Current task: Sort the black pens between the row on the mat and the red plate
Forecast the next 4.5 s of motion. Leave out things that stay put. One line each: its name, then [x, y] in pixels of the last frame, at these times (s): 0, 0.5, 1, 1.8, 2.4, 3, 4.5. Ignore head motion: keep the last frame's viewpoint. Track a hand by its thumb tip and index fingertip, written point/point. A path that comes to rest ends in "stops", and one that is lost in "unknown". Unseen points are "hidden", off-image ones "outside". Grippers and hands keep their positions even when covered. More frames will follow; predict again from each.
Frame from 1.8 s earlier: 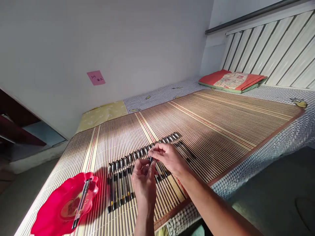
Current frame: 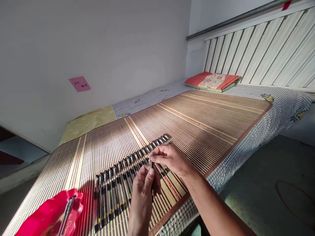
black gel pen: [152, 174] [158, 169] [145, 167] [147, 172] [180, 148] stops
left hand: [154, 166]/[154, 177] [159, 175]/[156, 181] [148, 170]/[147, 172] [148, 166]/[152, 182] [133, 166]/[139, 165] [135, 166]/[141, 166] [136, 167]/[141, 167]
right hand: [147, 159]/[149, 158] [163, 140]/[162, 140] [148, 150]/[147, 151] [141, 162]/[142, 164] [170, 141]/[173, 140] [171, 140]/[173, 141] [182, 146]/[182, 148]

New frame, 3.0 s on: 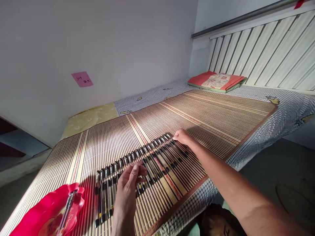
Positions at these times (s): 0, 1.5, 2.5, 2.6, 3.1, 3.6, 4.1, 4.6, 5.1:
right hand: [173, 139]/[175, 140] [184, 146]/[183, 148] [186, 147]/[186, 151] [186, 147]/[186, 151] [185, 147]/[185, 150] [187, 148]/[186, 151] [186, 146]/[184, 149] [182, 152]/[187, 157] [182, 152]/[185, 156]

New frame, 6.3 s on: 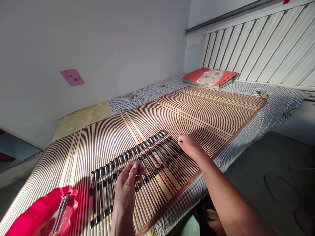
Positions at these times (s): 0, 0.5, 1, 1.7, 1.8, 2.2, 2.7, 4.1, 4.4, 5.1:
black gel pen: [59, 214] [59, 214] [59, 214] [59, 214] [59, 214] [59, 214] [59, 214] [59, 214] [53, 222] [140, 159]

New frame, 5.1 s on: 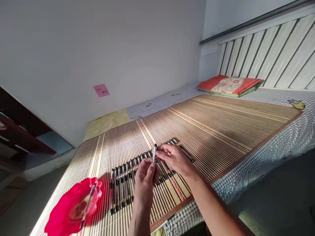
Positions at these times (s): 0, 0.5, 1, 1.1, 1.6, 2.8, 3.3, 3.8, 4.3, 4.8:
black gel pen: [154, 159] [158, 162] [150, 165] [149, 164] [152, 163] [149, 162] [146, 166] [154, 166] [155, 168] [156, 169]
left hand: [156, 161]/[155, 164] [163, 164]/[164, 172] [152, 163]/[155, 168] [152, 162]/[153, 169] [155, 162]/[154, 171] [151, 162]/[153, 166] [150, 164]/[149, 167] [158, 164]/[156, 170] [159, 164]/[158, 173] [159, 164]/[156, 172]
right hand: [153, 154]/[154, 155] [160, 147]/[164, 151] [182, 131]/[184, 134] [179, 133]/[181, 134] [175, 136]/[177, 136] [162, 138]/[162, 141] [144, 154]/[147, 158] [152, 155]/[153, 158] [153, 155]/[152, 158] [153, 157]/[155, 160]

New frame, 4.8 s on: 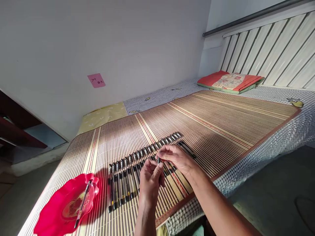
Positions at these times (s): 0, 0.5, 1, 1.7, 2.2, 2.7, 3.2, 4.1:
black gel pen: [158, 165] [162, 172] [159, 166] [160, 163] [161, 164] [170, 160] [192, 145] [192, 145]
left hand: [163, 161]/[158, 168] [163, 160]/[167, 171] [160, 163]/[159, 163] [162, 162]/[162, 170] [155, 158]/[160, 161] [162, 159]/[162, 153] [158, 159]/[160, 158] [161, 160]/[163, 161]
right hand: [156, 153]/[158, 156] [162, 146]/[162, 146] [171, 136]/[171, 136] [167, 142]/[164, 142] [160, 145]/[160, 146] [166, 146]/[167, 148] [180, 137]/[184, 138] [184, 138]/[185, 139]

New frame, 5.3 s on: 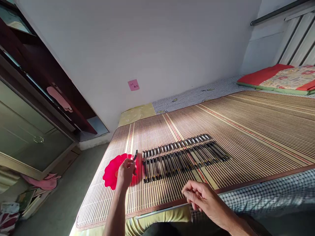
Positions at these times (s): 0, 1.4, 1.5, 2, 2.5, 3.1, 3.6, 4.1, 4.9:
black gel pen: [134, 160] [194, 143] [194, 143] [192, 144] [190, 144] [182, 143] [184, 143] [187, 147] [190, 143]
left hand: [137, 161]/[134, 165] [189, 146]/[187, 151] [189, 145]/[186, 150] [186, 146]/[185, 151] [187, 147]/[185, 151] [184, 148]/[179, 151] [187, 147]/[184, 156] [187, 149]/[187, 158] [190, 148]/[190, 157]
right hand: [181, 190]/[184, 198] [207, 130]/[209, 130] [207, 131]/[208, 131] [207, 132]/[208, 132] [211, 129]/[209, 130] [178, 140]/[180, 142] [182, 141]/[182, 144] [185, 141]/[184, 144] [188, 137]/[187, 140]

